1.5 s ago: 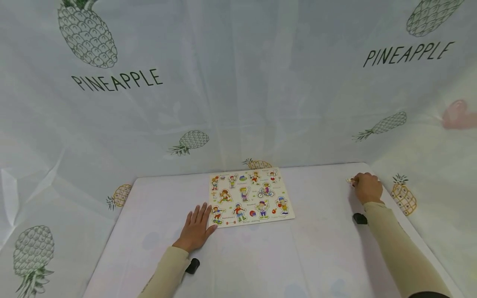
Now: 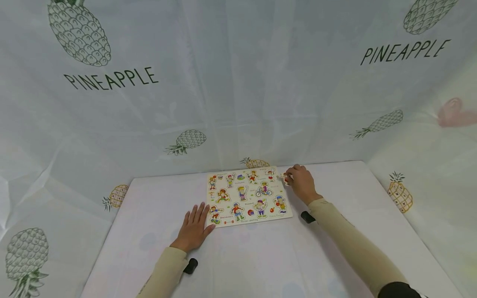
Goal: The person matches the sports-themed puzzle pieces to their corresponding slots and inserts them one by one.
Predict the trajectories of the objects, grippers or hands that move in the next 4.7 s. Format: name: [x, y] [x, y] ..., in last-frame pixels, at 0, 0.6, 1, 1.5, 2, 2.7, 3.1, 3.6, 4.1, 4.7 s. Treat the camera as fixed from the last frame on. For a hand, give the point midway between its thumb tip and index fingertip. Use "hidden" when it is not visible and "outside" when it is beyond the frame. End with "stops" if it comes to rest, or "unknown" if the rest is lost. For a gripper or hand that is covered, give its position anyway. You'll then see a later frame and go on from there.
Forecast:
small wooden sports figure puzzle piece: [285, 177] [273, 176] stops
right hand: [289, 178] [275, 176] [273, 177] [272, 176] [271, 176] [271, 176] [272, 175] [272, 178] [279, 181] [307, 193]

